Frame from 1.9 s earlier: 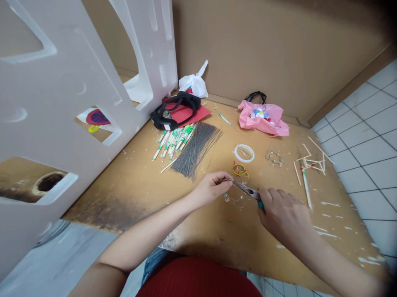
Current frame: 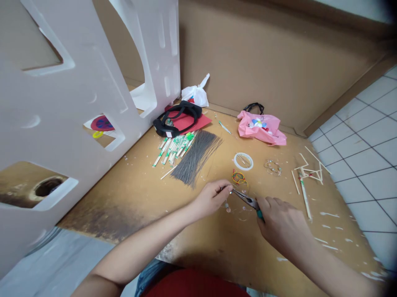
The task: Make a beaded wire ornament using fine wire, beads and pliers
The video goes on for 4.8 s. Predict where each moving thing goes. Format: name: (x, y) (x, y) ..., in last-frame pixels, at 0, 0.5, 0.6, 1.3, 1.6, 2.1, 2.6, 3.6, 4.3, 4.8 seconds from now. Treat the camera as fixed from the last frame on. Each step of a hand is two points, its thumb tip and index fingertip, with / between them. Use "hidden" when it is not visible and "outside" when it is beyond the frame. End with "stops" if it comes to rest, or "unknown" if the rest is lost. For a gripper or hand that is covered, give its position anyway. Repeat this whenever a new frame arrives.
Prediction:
green-handled needle-nose pliers: (254, 204) (263, 213) (261, 211) (245, 210) (251, 210) stops
beaded fine wire ornament: (235, 205) (231, 191) (231, 193) (232, 201) (232, 203) (235, 180) (247, 177) (254, 171) (249, 168) (248, 170)
left hand: (234, 188)/(229, 197) (226, 174)/(226, 184) (226, 174)/(227, 184) (229, 179)/(228, 188) (233, 182)/(229, 193) (229, 168)/(226, 170) (244, 163)/(238, 164) (245, 171)/(242, 165) (241, 170)/(238, 165) (240, 171)/(244, 162)
right hand: (266, 210)/(261, 210) (269, 225)/(257, 211) (267, 222)/(256, 208) (243, 211)/(240, 199) (245, 200)/(237, 185) (245, 172)/(234, 177) (260, 167)/(247, 169) (270, 162)/(257, 164) (263, 167)/(258, 161) (259, 169)/(257, 164)

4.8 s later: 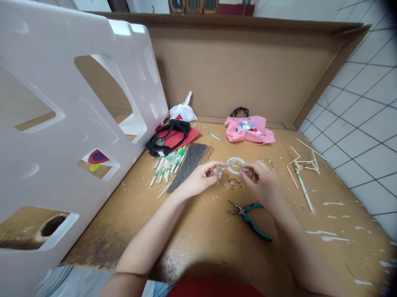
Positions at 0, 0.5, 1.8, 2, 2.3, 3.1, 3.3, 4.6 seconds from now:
beaded fine wire ornament: (231, 174) (232, 175) (233, 179) (231, 174) (229, 175) (218, 193) stops
left hand: (223, 177)/(227, 168) (225, 178)/(228, 169) (223, 179)/(228, 171) (221, 177)/(225, 169) (220, 176)/(224, 168) (215, 192)/(211, 193) (213, 193)/(210, 193) (217, 186)/(218, 192)
right hand: (242, 171)/(239, 167) (240, 174)/(234, 164) (245, 172)/(242, 167) (244, 174)/(244, 163) (241, 176)/(237, 165) (225, 184)/(226, 191) (235, 176)/(234, 179) (225, 189)/(223, 190)

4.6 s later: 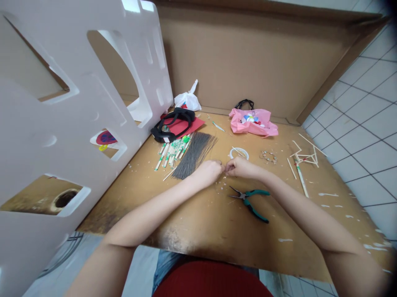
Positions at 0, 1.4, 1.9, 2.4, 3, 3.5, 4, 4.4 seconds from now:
green-handled needle-nose pliers: (244, 197) (244, 197) (244, 197) (244, 197) (247, 198) (260, 189) (260, 175) (259, 175)
left hand: (222, 172)/(222, 177) (234, 162)/(228, 164) (232, 162)/(227, 164) (231, 166)/(228, 167) (231, 166)/(227, 168) (233, 168)/(227, 171) stops
right hand: (229, 174)/(227, 175) (233, 168)/(235, 169) (233, 168)/(234, 168) (230, 171)/(231, 172) (259, 212)/(250, 194) (265, 193)/(263, 184) (266, 178)/(264, 168) (265, 177)/(263, 168)

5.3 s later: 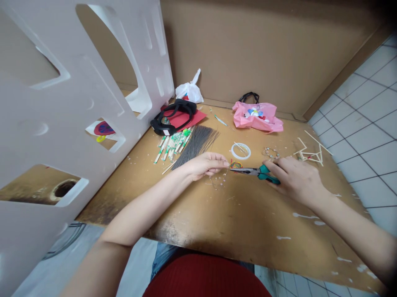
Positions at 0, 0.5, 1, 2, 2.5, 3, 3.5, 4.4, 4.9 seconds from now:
green-handled needle-nose pliers: (261, 172) (264, 173) (268, 169) (258, 168) (257, 170) (255, 178) (252, 186) stops
left hand: (231, 166)/(227, 168) (233, 167)/(229, 170) (227, 163)/(219, 168) (230, 159)/(223, 163) (230, 159)/(224, 164) (224, 163)/(218, 169) (214, 168)/(209, 172) (230, 169)/(223, 174) (216, 163)/(215, 164)
right hand: (267, 176)/(267, 167) (283, 182)/(271, 177) (283, 175)/(273, 164) (268, 169)/(260, 161) (267, 175)/(262, 165) (268, 187)/(255, 178) (254, 193)/(253, 182) (235, 164)/(233, 158) (240, 159)/(235, 157)

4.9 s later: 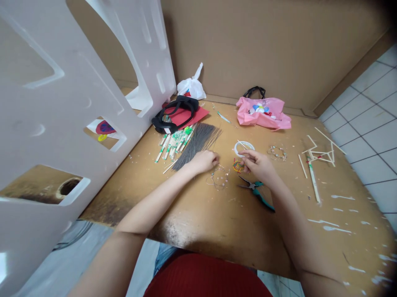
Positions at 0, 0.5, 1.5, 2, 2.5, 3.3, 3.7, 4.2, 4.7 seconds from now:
beaded fine wire ornament: (220, 177) (219, 177) (230, 175) (233, 184) (231, 171) (233, 172) (230, 169) (231, 169) (230, 174)
left hand: (218, 162)/(216, 163) (216, 166)/(216, 167) (229, 158)/(234, 159) (236, 166)/(236, 168) (232, 157)/(227, 161) (239, 161)/(232, 157) (235, 152)/(232, 157) (236, 153)/(232, 158) (237, 156)/(233, 161)
right hand: (243, 158)/(238, 156) (232, 170)/(229, 171) (240, 159)/(238, 166) (238, 166)/(238, 176) (240, 167)/(237, 168) (241, 167)/(238, 169) (250, 160)/(246, 155) (255, 163)/(250, 161) (246, 169)/(240, 168)

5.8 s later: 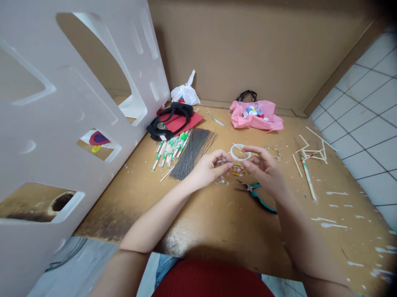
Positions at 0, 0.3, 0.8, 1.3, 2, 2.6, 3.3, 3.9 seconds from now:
beaded fine wire ornament: (231, 172) (230, 166) (231, 172) (233, 178) (233, 178) (228, 180) stops
left hand: (236, 166)/(231, 164) (230, 156)/(226, 148) (227, 157)/(227, 157) (234, 165)/(236, 162) (229, 168)/(231, 173) (232, 156)/(231, 164) (235, 163)/(233, 165) (232, 157)/(234, 160)
right hand: (244, 163)/(243, 151) (240, 165)/(235, 167) (242, 163)/(240, 165) (245, 164)/(240, 166) (241, 167)/(238, 168) (242, 168)/(236, 171) stops

